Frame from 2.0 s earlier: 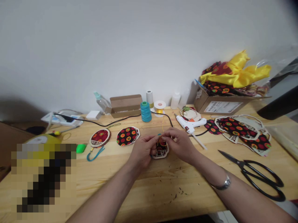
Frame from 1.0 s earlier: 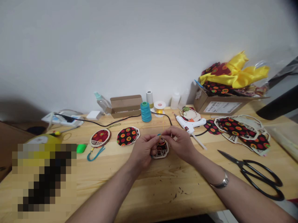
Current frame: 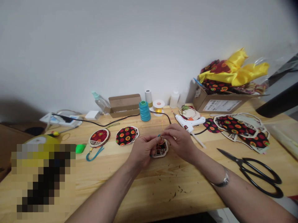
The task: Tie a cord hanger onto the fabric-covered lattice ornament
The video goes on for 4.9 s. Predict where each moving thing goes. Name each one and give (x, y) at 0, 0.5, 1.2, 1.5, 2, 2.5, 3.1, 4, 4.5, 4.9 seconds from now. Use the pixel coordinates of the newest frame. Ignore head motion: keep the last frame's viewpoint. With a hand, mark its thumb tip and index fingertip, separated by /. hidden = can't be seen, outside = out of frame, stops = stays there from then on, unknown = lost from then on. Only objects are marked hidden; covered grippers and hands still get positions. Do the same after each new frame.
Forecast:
black scissors: (249, 169) (247, 167) (246, 165) (237, 163) (187, 149) (179, 148) (180, 147) (238, 154) stops
teal tassel: (159, 136) (155, 133) (154, 131) (154, 130) (155, 131) stops
left hand: (162, 137)/(163, 139) (158, 133)/(159, 136) (156, 132)/(156, 133) (156, 132)/(157, 133) (155, 133)/(157, 133) (158, 135)/(160, 135) (159, 135)/(161, 135) (157, 133)/(158, 135) (157, 133)/(158, 134) (158, 134)/(161, 134)
right hand: (165, 134)/(162, 138) (211, 147)/(210, 152) (255, 172)/(245, 167) (241, 169)/(235, 159) (183, 157)/(190, 145) (176, 152)/(184, 144) (179, 150)/(185, 145) (242, 150)/(238, 155) (158, 131)/(155, 138) (160, 136)/(159, 145)

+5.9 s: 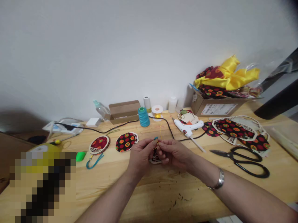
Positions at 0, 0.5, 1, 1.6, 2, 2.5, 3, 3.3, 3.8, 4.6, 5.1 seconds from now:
teal tassel: (156, 139) (153, 138) (155, 138) (157, 139) (156, 142) (157, 145) (159, 142) (159, 143) (159, 143) hidden hidden
thin yellow cord: (159, 139) (159, 133) (159, 139) (160, 140) (160, 140) (161, 137) (161, 137) (160, 138) (160, 138) stops
left hand: (157, 141)/(159, 141) (154, 138)/(157, 140) (155, 139)/(156, 142) (157, 141)/(157, 142) (152, 137)/(157, 140) (155, 139)/(157, 136) (158, 142)/(161, 143) (160, 144)/(162, 143) (160, 145)/(161, 142) (160, 145)/(162, 143) (163, 148)/(166, 145)
right hand: (158, 145)/(159, 152) (162, 134)/(163, 140) (161, 143)/(165, 152) (162, 143)/(165, 151) (162, 144)/(163, 151) (163, 143)/(165, 150) (163, 143)/(165, 150) (164, 143)/(164, 151) (163, 144)/(165, 150) (164, 139)/(164, 144) (163, 141)/(164, 145)

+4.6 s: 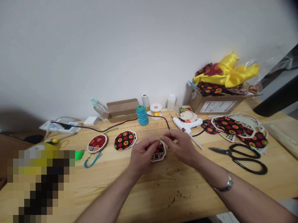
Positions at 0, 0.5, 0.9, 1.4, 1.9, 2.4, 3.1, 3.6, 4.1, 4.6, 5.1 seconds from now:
left hand: (159, 144)/(161, 141) (162, 146)/(164, 143) (162, 146)/(164, 144) (156, 139)/(158, 141) (155, 139)/(157, 140) (156, 139)/(158, 140) (159, 143)/(161, 140) stops
right hand: (163, 137)/(163, 142) (161, 139)/(162, 143) (163, 139)/(165, 143) (160, 141)/(160, 142) (158, 144)/(157, 144) (160, 142)/(158, 143) (164, 140)/(161, 143) (162, 139)/(161, 138) (160, 141)/(161, 139) stops

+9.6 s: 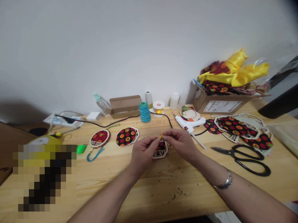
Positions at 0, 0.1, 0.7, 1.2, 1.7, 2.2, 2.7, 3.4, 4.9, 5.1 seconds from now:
left hand: (160, 141)/(163, 139) (161, 141)/(163, 139) (160, 139)/(162, 140) (161, 140)/(163, 140) (163, 140)/(165, 140) (161, 139)/(164, 140) (163, 141)/(167, 140) (164, 143)/(167, 147) (165, 143)/(168, 140) (164, 141)/(166, 148)
right hand: (162, 137)/(161, 137) (163, 137)/(162, 138) (163, 137)/(159, 137) (164, 137)/(161, 139) (166, 136)/(164, 139) (168, 131)/(166, 133) (163, 135)/(165, 137) (166, 132)/(169, 137) (165, 139)/(163, 142) (163, 139)/(164, 143)

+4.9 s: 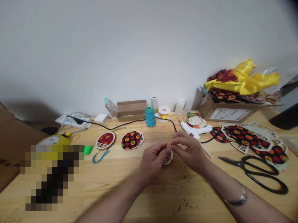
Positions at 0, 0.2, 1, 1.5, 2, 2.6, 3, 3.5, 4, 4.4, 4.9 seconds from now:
teal tassel: hidden hidden hidden (141, 157) hidden hidden hidden hidden (153, 166) (151, 165) hidden
thin yellow cord: (168, 142) (167, 142) (164, 141) (146, 130) (145, 130) (158, 132) (163, 131) (161, 140) (162, 139) (162, 139) (149, 130)
left hand: (171, 149)/(174, 146) (170, 147)/(172, 154) (160, 144)/(162, 152) (145, 137)/(148, 138) (145, 138)/(149, 139) (152, 141)/(154, 145) (154, 140)/(155, 146) (159, 146)/(161, 150) (161, 148)/(164, 152) (159, 147)/(163, 152) (149, 140)/(153, 143)
right hand: (170, 144)/(169, 147) (169, 144)/(170, 149) (172, 138)/(173, 144) (158, 137)/(160, 132) (150, 112)/(152, 117) (171, 118)/(172, 123) (174, 124)/(176, 131) (168, 133)/(166, 137) (165, 136)/(164, 139) (164, 129)/(166, 134) (149, 90)/(150, 92)

